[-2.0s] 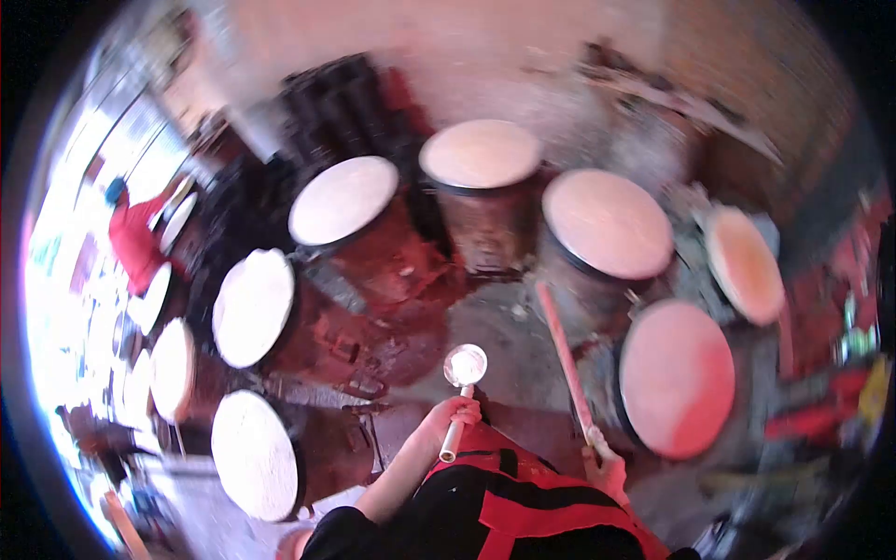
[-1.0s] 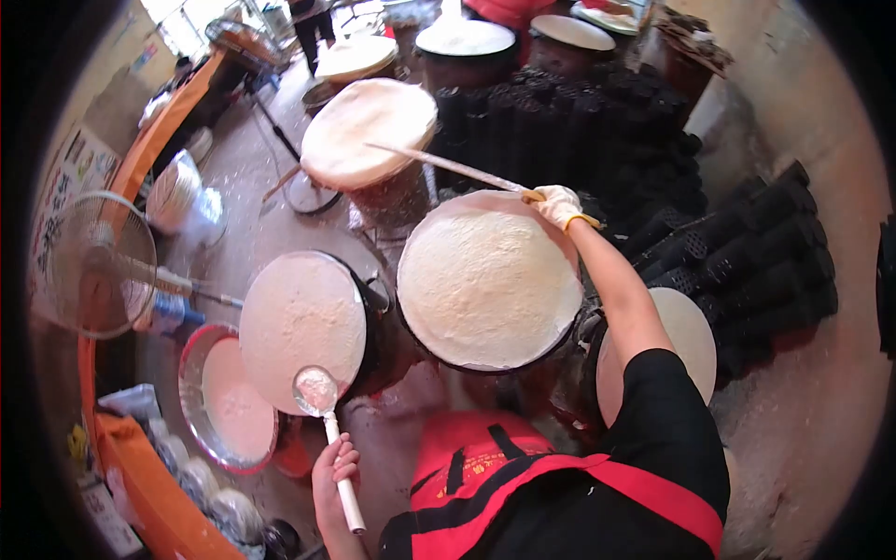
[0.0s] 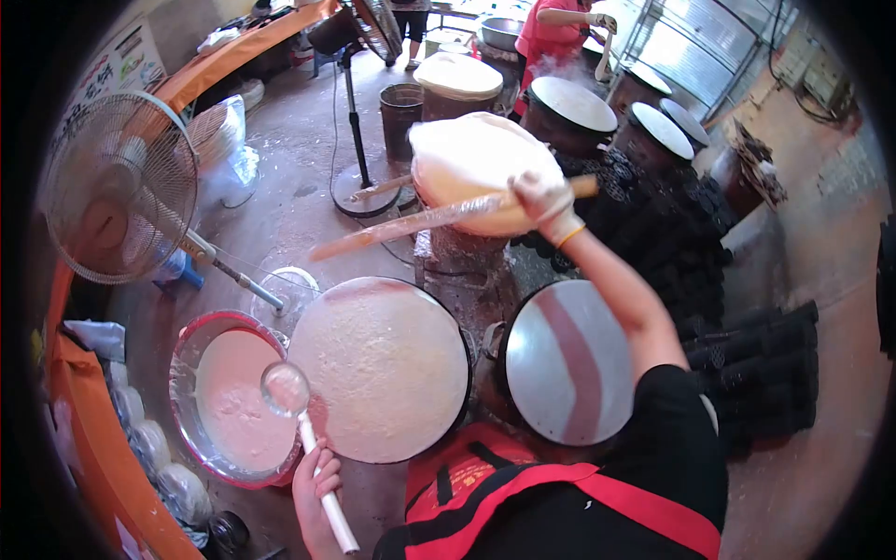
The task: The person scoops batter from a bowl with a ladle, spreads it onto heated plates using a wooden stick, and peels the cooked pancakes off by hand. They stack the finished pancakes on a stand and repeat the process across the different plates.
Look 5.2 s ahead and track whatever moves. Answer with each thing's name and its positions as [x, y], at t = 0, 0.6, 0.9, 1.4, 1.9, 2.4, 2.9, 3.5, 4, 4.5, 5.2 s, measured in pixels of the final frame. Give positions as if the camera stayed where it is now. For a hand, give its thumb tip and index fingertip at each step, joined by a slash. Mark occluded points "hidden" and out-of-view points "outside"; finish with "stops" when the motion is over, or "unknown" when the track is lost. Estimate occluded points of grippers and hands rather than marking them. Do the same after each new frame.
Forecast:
metal ladle with white handle: [307, 431] [244, 480] [233, 434] [225, 409] [77, 435] [170, 474] [569, 459] [636, 379] [563, 421] [465, 464] [484, 492]
long flat wooden stick: [451, 216] [388, 237] [238, 396] [223, 408] [139, 425] [259, 430] [603, 476] [649, 412] [631, 419] [626, 416] [630, 387]
left hand: [312, 450]/[320, 442] [246, 492]/[253, 482] [226, 449]/[223, 436] [228, 410]/[228, 410] [77, 439]/[86, 438] [164, 472]/[176, 484] [550, 484]/[553, 465] [625, 403]/[621, 391] [559, 442]/[550, 448] [480, 485]/[473, 485] [503, 504]/[500, 507]
right hand: [523, 187]/[521, 185] [479, 272]/[467, 252] [283, 431]/[277, 412] [269, 452]/[253, 426] [237, 475]/[203, 454] [368, 516]/[350, 501] [610, 532]/[622, 516] [622, 459]/[634, 443] [610, 444]/[617, 432] [619, 437]/[622, 422] [631, 412]/[629, 396]

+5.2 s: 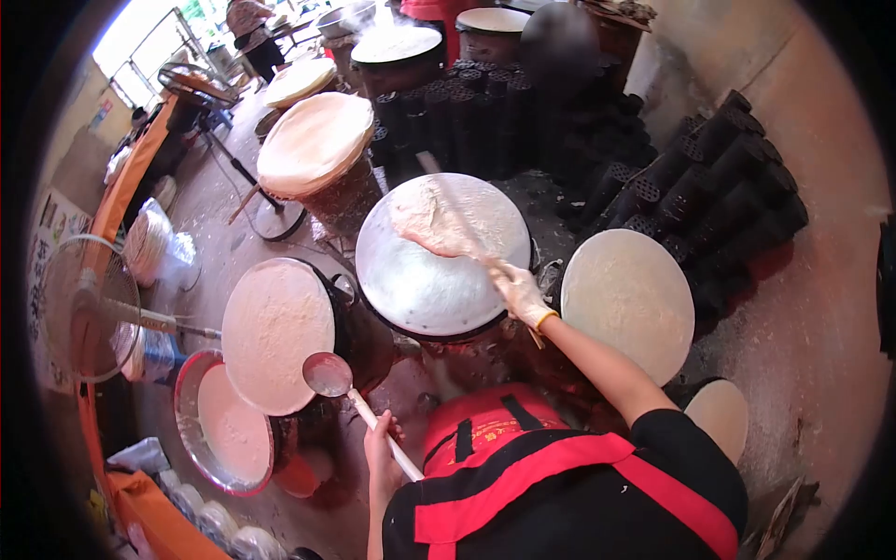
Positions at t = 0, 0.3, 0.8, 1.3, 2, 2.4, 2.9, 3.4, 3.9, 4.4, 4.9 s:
metal ladle with white handle: [358, 403] [375, 421] [375, 450] [347, 421] [289, 474] [294, 468] [321, 452] [384, 427] [405, 408] [428, 341] [422, 391]
long flat wooden stick: [479, 246] [456, 269] [452, 243] [489, 261] [362, 279] [420, 338] [455, 330] [509, 291] [494, 294] [522, 305] [485, 320]
left hand: [386, 413]/[388, 417] [403, 429]/[403, 431] [404, 455]/[402, 456] [370, 433]/[372, 432] [309, 492]/[310, 487] [314, 489]/[317, 483] [345, 476]/[346, 473] [396, 446]/[402, 446] [409, 423]/[415, 426] [440, 347]/[440, 354] [415, 401]/[425, 407]
right hand: [492, 272]/[489, 258] [511, 284]/[497, 276] [508, 248]/[495, 247] [516, 306]/[510, 295] [357, 299]/[363, 298] [412, 355]/[421, 341] [450, 357]/[452, 342] [519, 318]/[516, 301] [517, 332]/[513, 317] [533, 354]/[529, 338] [516, 373]/[516, 353]

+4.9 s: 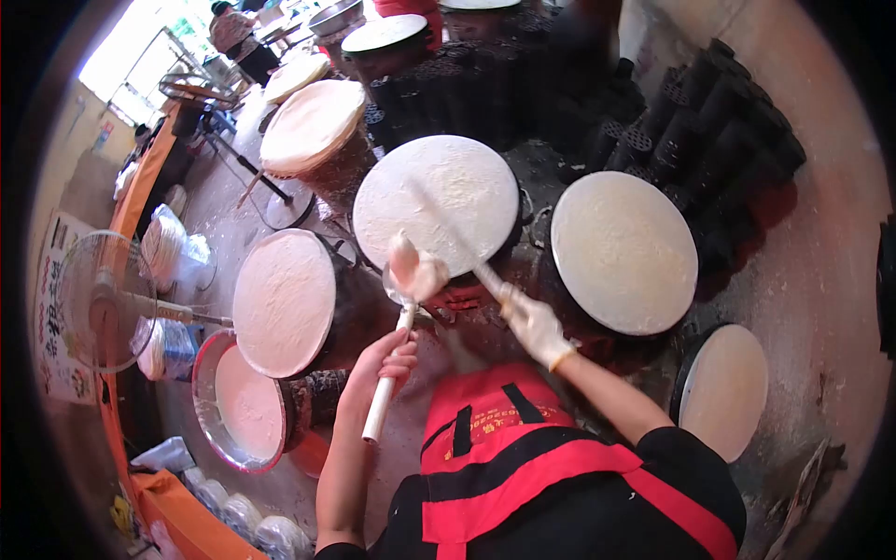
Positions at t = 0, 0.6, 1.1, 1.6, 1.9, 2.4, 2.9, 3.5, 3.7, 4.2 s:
metal ladle with white handle: [406, 319] [256, 440] [205, 473] [202, 468] [200, 458] [192, 407] [170, 323] [254, 275] [246, 280] [207, 371]
long flat wooden stick: [472, 256] [374, 264] [217, 377] [180, 339] [144, 271] [186, 49] [360, 79] [302, 204] [304, 260] [299, 316]
thin round pancake: [284, 302] [284, 302] [284, 302] [265, 320] [244, 277] [225, 133] [311, 124] stops
left hand: [399, 330]/[409, 336] [255, 446]/[264, 445] [210, 478]/[214, 475] [202, 475]/[205, 474] [203, 461]/[208, 461] [192, 416]/[196, 416] [161, 344]/[170, 333] [257, 293]/[258, 289] [247, 304]/[246, 294] [215, 380]/[218, 384]
right hand: [507, 307]/[507, 289] [418, 330]/[417, 306] [250, 385]/[243, 358] [222, 344]/[233, 337] [187, 285]/[197, 281] [202, 75]/[207, 79] [346, 108]/[352, 113] [319, 219]/[320, 226] [334, 318]/[331, 295] [301, 343]/[304, 327]

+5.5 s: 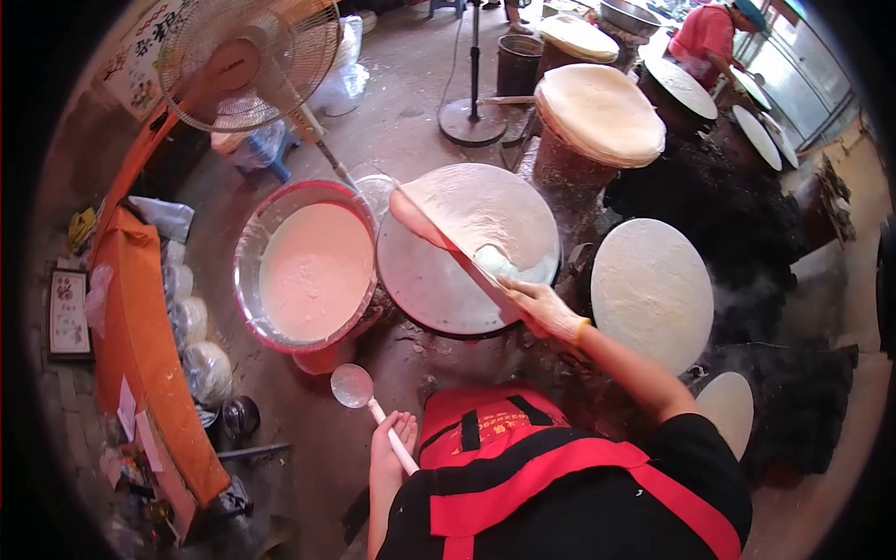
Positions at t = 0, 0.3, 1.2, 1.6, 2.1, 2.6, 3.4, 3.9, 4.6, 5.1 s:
metal ladle with white handle: [377, 412] [378, 427] [346, 399] [288, 428] [283, 434] [311, 433] [378, 417] [387, 393] [386, 347] [385, 322]
long flat wooden stick: [465, 260] [490, 230] [465, 323] [367, 264] [430, 328] [453, 335] [531, 306] [490, 311] [482, 322] [479, 344]
left hand: [394, 414]/[398, 415] [398, 426]/[400, 422] [360, 411]/[366, 406] [302, 437]/[308, 432] [296, 445]/[302, 439] [326, 446]/[331, 439] [391, 426]/[396, 428] [386, 403]/[397, 407] [394, 360]/[393, 366] [392, 327]/[393, 333]
right hand: [515, 295]/[504, 282] [529, 260]/[517, 250] [516, 384]/[511, 366] [366, 296]/[365, 292] [421, 348]/[430, 334] [445, 361]/[448, 349] [547, 340]/[542, 324] [493, 346]/[495, 329] [505, 383]/[506, 365] [486, 372]/[490, 353]

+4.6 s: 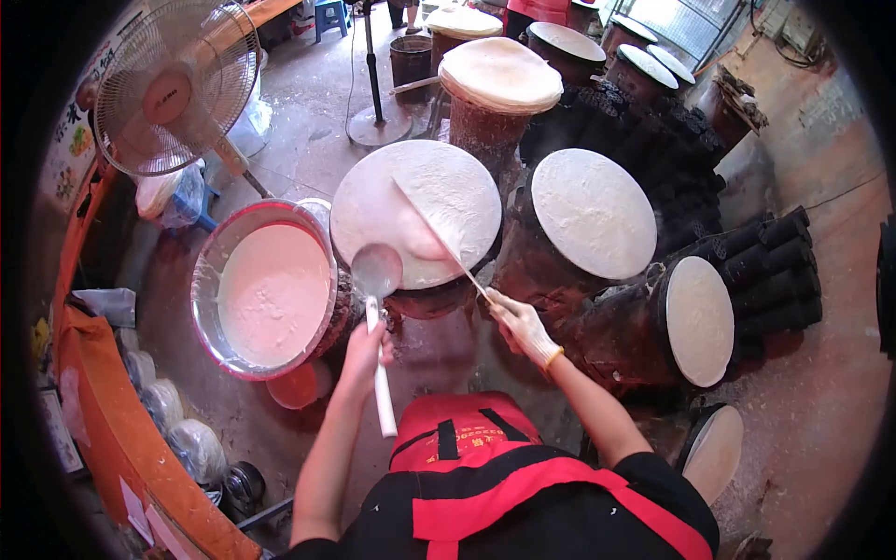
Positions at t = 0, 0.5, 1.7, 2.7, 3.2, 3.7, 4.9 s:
metal ladle with white handle: [372, 311] [368, 275] [690, 418] [739, 469] [728, 489] [745, 502] [729, 396]
long flat wooden stick: [455, 258] [460, 273] [730, 411] hidden outside [711, 542] [732, 468]
thin round pancake: [714, 452] [714, 452] [714, 452] outside outside stops
left hand: [384, 321]/[384, 328] [376, 278]/[378, 283] [685, 416]/[687, 424] [741, 460]/[736, 470] [738, 481]/[734, 484] [743, 497]/[747, 494] [723, 401]/[723, 397]
right hand: [496, 304]/[489, 292] [476, 293]/[472, 281] [713, 434]/[719, 437] outside outside outside [727, 472]/[724, 471]

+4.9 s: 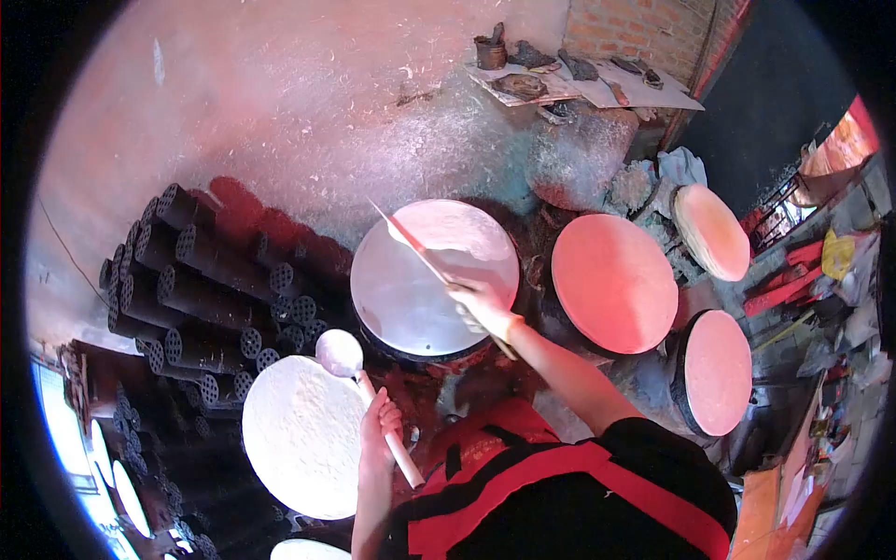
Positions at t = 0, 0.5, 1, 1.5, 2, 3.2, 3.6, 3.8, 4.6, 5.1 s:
metal ladle with white handle: [365, 388] [374, 430] [413, 449] [458, 465] [444, 450] [394, 530] [406, 524] [418, 516] [479, 439] [468, 441]
long flat wooden stick: [441, 274] [443, 287] [450, 280] [459, 265] [524, 247] [461, 407] [440, 377] [491, 360] [521, 303] [534, 291]
left hand: [377, 390]/[376, 405] [395, 428]/[398, 435] [435, 443]/[440, 444] [479, 454]/[475, 449] [466, 445]/[464, 439] [422, 536]/[422, 529] [439, 531]/[436, 525] [447, 522]/[445, 515] [504, 448]/[502, 441] [490, 446]/[489, 443]
right hand: [455, 288]/[450, 279] [469, 300]/[460, 294] [500, 286]/[486, 283] [510, 251]/[494, 251] [549, 269]/[537, 262] [469, 437]/[469, 419] [450, 398]/[447, 381] [502, 384]/[498, 367] [544, 319]/[532, 307] [529, 327]/[528, 307]

